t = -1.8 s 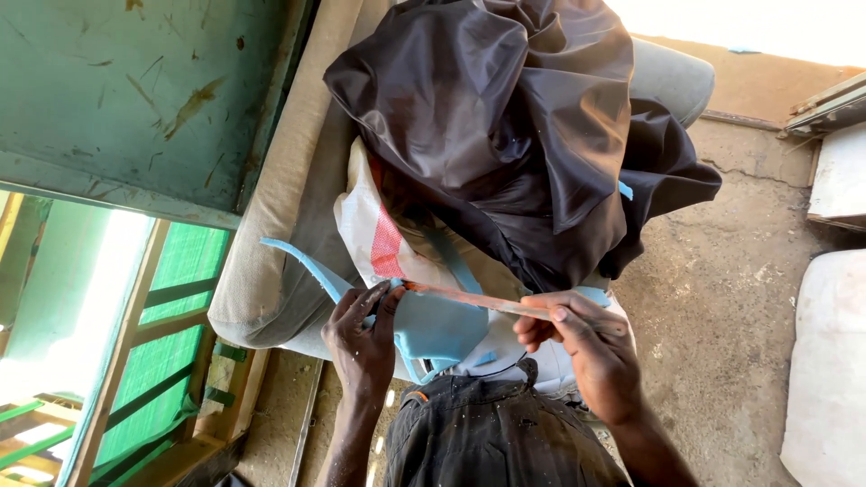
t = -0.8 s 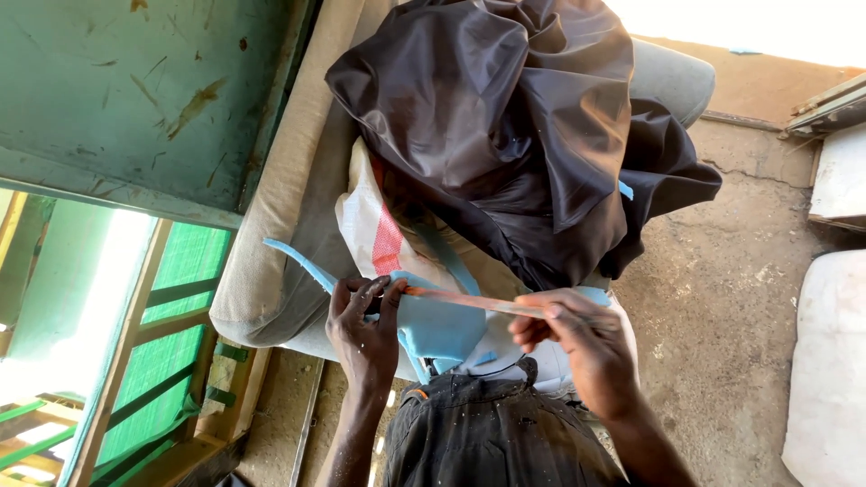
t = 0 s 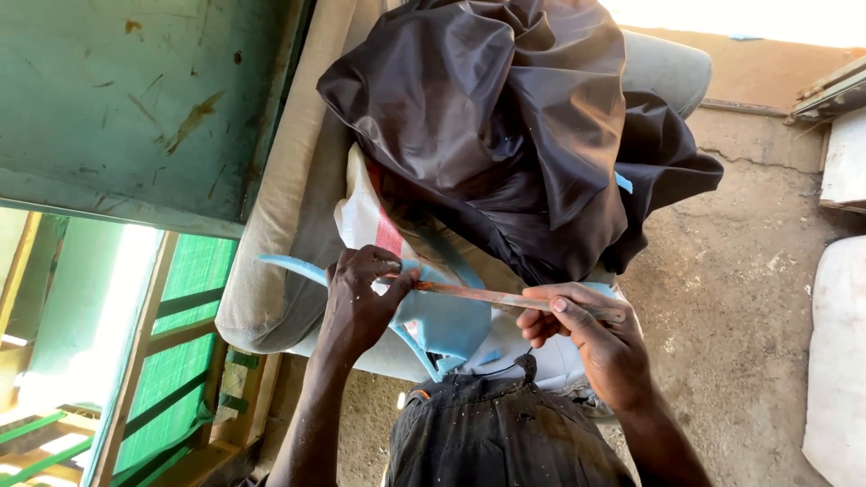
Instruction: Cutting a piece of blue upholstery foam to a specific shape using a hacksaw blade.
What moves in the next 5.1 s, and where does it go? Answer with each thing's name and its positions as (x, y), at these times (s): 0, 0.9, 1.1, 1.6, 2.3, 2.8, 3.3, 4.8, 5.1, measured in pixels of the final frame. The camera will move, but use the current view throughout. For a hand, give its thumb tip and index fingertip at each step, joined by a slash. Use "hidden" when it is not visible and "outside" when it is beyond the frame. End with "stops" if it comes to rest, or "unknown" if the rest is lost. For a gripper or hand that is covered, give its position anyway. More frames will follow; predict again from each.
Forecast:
hacksaw blade: (520, 300) (511, 302) (487, 314) (450, 349) (545, 354) (572, 339) (616, 334) (816, 355) (785, 374)
blue foam piece: (436, 322) (431, 328) (437, 332) (440, 322) (459, 334) (451, 333) (532, 285) (502, 351) (500, 375)
left hand: (417, 273)/(406, 285) (416, 281)/(417, 284) (436, 283)/(433, 287) (458, 285)/(459, 282) (481, 302)/(484, 294) (423, 280)/(439, 264) (552, 325)/(506, 254) (539, 321)/(530, 325) (548, 328)/(500, 345)
right hand: (557, 303)/(525, 296) (556, 301)/(524, 297) (509, 309)/(478, 308) (462, 341)/(440, 354) (495, 308)/(488, 311) (516, 294)/(500, 287) (596, 256)/(582, 246) (825, 351)/(815, 350) outside

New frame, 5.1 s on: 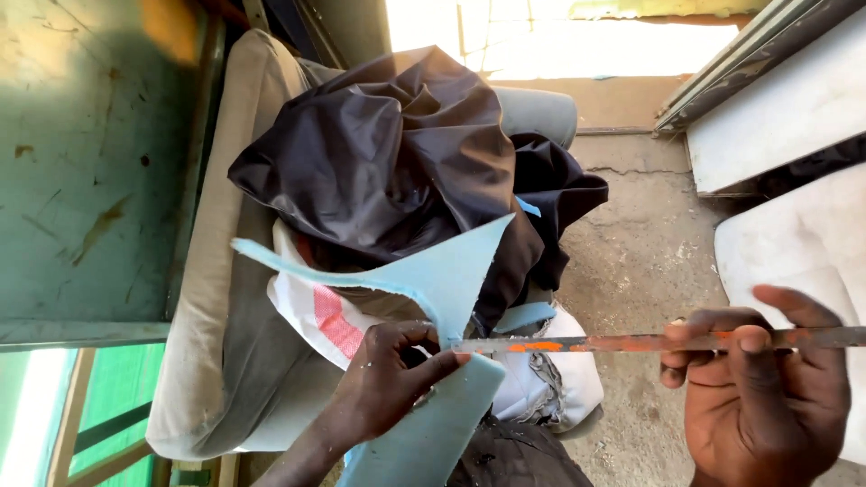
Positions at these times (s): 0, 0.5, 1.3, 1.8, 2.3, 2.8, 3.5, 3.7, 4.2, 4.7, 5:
hacksaw blade: (643, 342) (637, 348) (624, 308) (615, 303) (622, 319) (584, 319) (576, 318) (611, 317) (594, 331) (531, 342) (575, 335)
blue foam piece: (436, 406) (438, 407) (433, 398) (432, 395) (430, 401) (428, 401) (430, 417) (434, 416) (437, 418) (428, 430) (434, 427)
left hand: (469, 351)/(431, 378) (464, 352)/(430, 374) (447, 346)/(427, 366) (446, 341)/(423, 364) (442, 345)/(418, 369) (445, 344)/(426, 367) (440, 388)/(434, 397) (440, 382)/(438, 385) (448, 379)/(436, 392) (414, 416)/(397, 399) (419, 419)/(408, 402)
right hand: (750, 338)/(765, 292) (726, 352)/(718, 343) (649, 292)/(703, 283) (650, 287)/(700, 281) (631, 311)/(684, 309) (585, 314)/(621, 310) (581, 309)/(610, 305) (634, 304)/(670, 294) (608, 324)/(639, 316) (545, 334)/(563, 329) (588, 326)/(611, 321)

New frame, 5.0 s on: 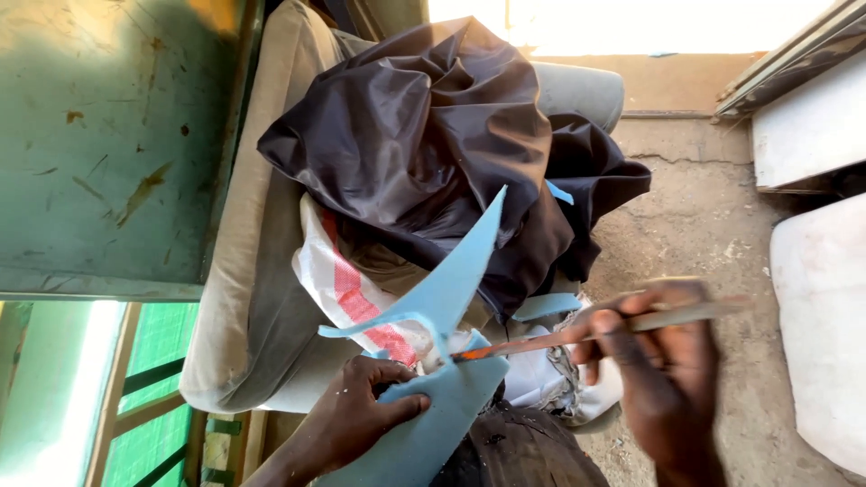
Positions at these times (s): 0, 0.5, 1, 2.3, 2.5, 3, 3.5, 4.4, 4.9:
hacksaw blade: (590, 331) (583, 344) (546, 350) (534, 347) (562, 334) (555, 340) (593, 270) (650, 293) (627, 312)
blue foam piece: (441, 409) (437, 413) (435, 412) (421, 412) (418, 413) (418, 414) (413, 369) (505, 360) (500, 364)
left hand: (426, 399)/(417, 381) (424, 398)/(417, 381) (422, 401)/(414, 414) (414, 435)/(367, 443) (409, 440)/(357, 439) (408, 429)/(383, 436) (460, 325)/(452, 324) (496, 376)/(484, 386) (495, 376)/(496, 377)
right hand: (605, 323)/(632, 320) (603, 333)/(627, 326) (555, 343)/(570, 337) (542, 336)/(559, 328) (590, 318)/(608, 306) (591, 318)/(606, 305) (608, 259)/(630, 249) (658, 283)/(678, 268) (631, 302)/(646, 288)

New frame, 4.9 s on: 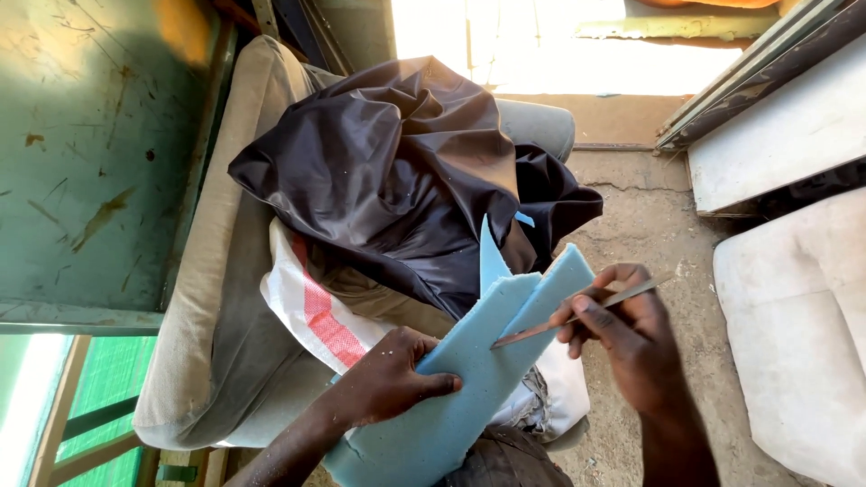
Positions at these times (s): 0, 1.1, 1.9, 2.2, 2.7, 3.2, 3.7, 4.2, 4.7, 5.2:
hacksaw blade: (579, 315) (556, 328) (570, 336) (541, 346) (534, 348) (531, 355) (511, 368) (501, 381) (525, 384) (513, 388)
blue foam piece: (467, 371) (450, 381) (444, 398) (433, 394) (421, 398) (423, 396) (421, 397) (413, 397) (412, 399) (411, 405)
left hand: (463, 382)/(464, 384) (440, 407)/(442, 404) (412, 440)/(413, 447) (408, 435)/(415, 445) (400, 428)/(416, 433) (398, 431)/(408, 439) (396, 433)/(401, 443) (392, 432)/(404, 438) (386, 445)/(384, 456) (396, 448)/(367, 469)
right hand: (582, 306)/(594, 292) (568, 315)/(578, 297) (589, 322)/(598, 302) (554, 335)/(567, 322) (551, 335)/(566, 323) (553, 343)/(566, 332) (516, 360)/(542, 363) (502, 374)/(530, 376) (538, 387)/(548, 381) (516, 388)/(528, 392)

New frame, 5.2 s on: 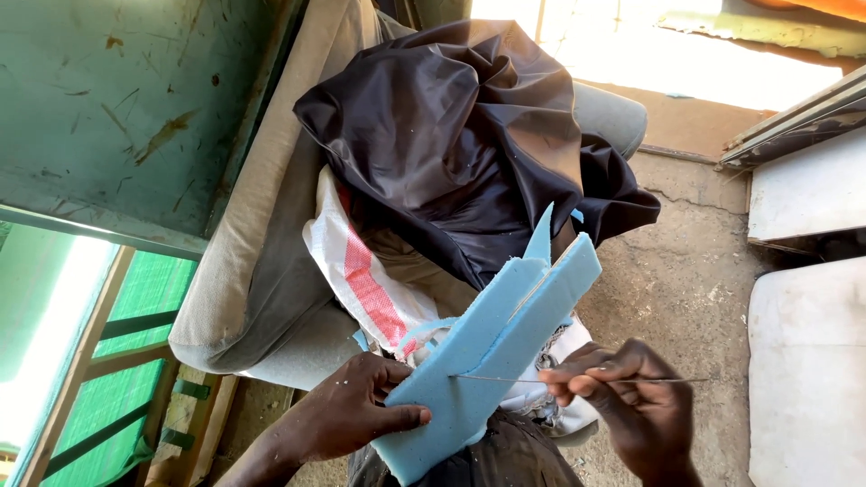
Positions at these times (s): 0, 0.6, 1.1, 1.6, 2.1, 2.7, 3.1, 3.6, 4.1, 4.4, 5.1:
hacksaw blade: (574, 381) (564, 382) (558, 387) (570, 386) (541, 376) (503, 373) (521, 361) (518, 370) (523, 368) (506, 365) (499, 362)
blue foam piece: (457, 376) (455, 379) (453, 378) (451, 374) (422, 378) (417, 384) (415, 362) (417, 376) (415, 381) stops
left hand: (438, 414)/(405, 429) (439, 416)/(394, 428) (436, 409)/(376, 416) (428, 440)/(406, 377) (378, 380)/(342, 355) (394, 359)/(379, 352) (391, 345)/(384, 362) (404, 335)/(394, 356) (400, 341)/(388, 356) (400, 345)/(389, 342) (397, 347)/(393, 345)
right hand: (578, 382)/(590, 388) (568, 382)/(577, 390) (574, 387)/(590, 395) (597, 389)/(614, 394) (570, 382)/(588, 391) (510, 375)/(516, 383) (532, 364)/(538, 376) (527, 376)/(541, 386) (537, 380)/(547, 383) (513, 375)/(526, 380) (501, 372)/(507, 373)

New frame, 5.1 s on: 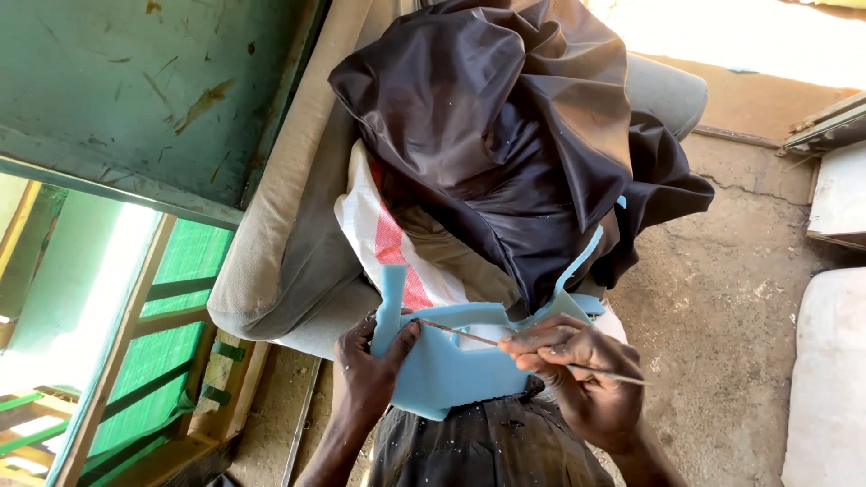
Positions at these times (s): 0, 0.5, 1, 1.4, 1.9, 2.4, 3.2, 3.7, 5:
hacksaw blade: (525, 352) (519, 363) (509, 360) (582, 325) (580, 335) (534, 347) (620, 323) (668, 336) (590, 229)
blue foam piece: (436, 365) (444, 367) (444, 369) (442, 361) (471, 361) (468, 373) (466, 310) (351, 269) (412, 232)
left hand: (420, 326)/(415, 324) (423, 329)/(412, 331) (418, 327)/(418, 333) (420, 320)/(420, 318) (448, 309)/(451, 295) (454, 314)/(453, 307) (449, 272)/(433, 241) (369, 176)/(371, 132) (460, 145)/(462, 139)
right hand: (527, 362)/(533, 364) (514, 373)/(531, 373) (498, 371)/(516, 368) (590, 337)/(603, 339) (554, 338)/(541, 312) (479, 344)/(497, 355) (604, 294)/(560, 289) (693, 345)/(660, 317) (591, 239)/(579, 220)

